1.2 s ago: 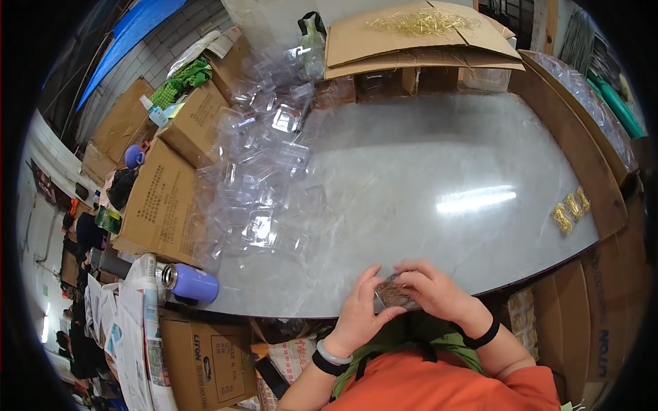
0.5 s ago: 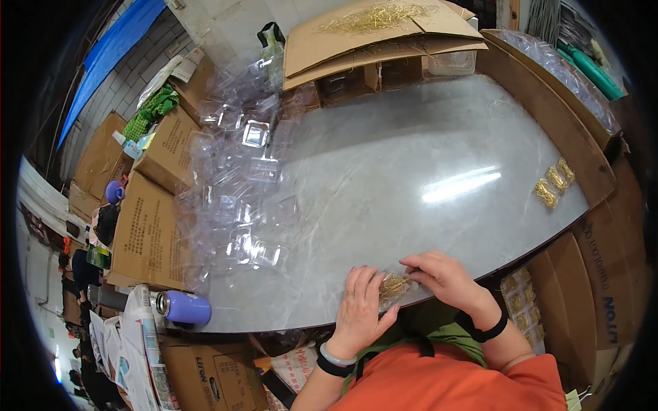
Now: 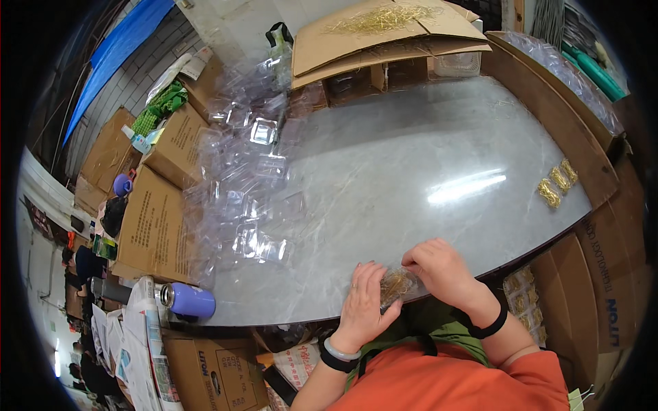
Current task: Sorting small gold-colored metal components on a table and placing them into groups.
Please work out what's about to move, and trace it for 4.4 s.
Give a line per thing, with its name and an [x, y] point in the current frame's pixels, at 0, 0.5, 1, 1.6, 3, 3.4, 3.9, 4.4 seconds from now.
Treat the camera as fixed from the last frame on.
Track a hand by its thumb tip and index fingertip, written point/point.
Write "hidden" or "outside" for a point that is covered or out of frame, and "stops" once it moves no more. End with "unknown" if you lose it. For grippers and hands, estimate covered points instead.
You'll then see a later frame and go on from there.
clear plastic box of gold pins: [396, 286] [396, 288] [394, 288] [386, 292] [418, 263] stops
flattened cardboard sheet: [385, 28] [385, 28] [385, 28] [385, 28] [385, 26] [391, 22] [387, 55] [376, 40]
pile of loose gold pins: [385, 17] [385, 17] [385, 17] [385, 17] [388, 18] [391, 23] [419, 130] [427, 164]
left hand: [399, 299]/[385, 268] [400, 297]/[387, 270] [399, 298]/[388, 271] [392, 297]/[381, 275] [300, 85]/[310, 88] [298, 85]/[307, 90] [310, 115]/[306, 105] [275, 93]/[275, 88]
right hand: [412, 268]/[409, 262] [404, 276]/[402, 266] [405, 287]/[404, 266] [392, 309]/[391, 273] [446, 34]/[446, 31] [466, 51]/[466, 46] [465, 94]/[465, 91] [470, 116]/[471, 113]

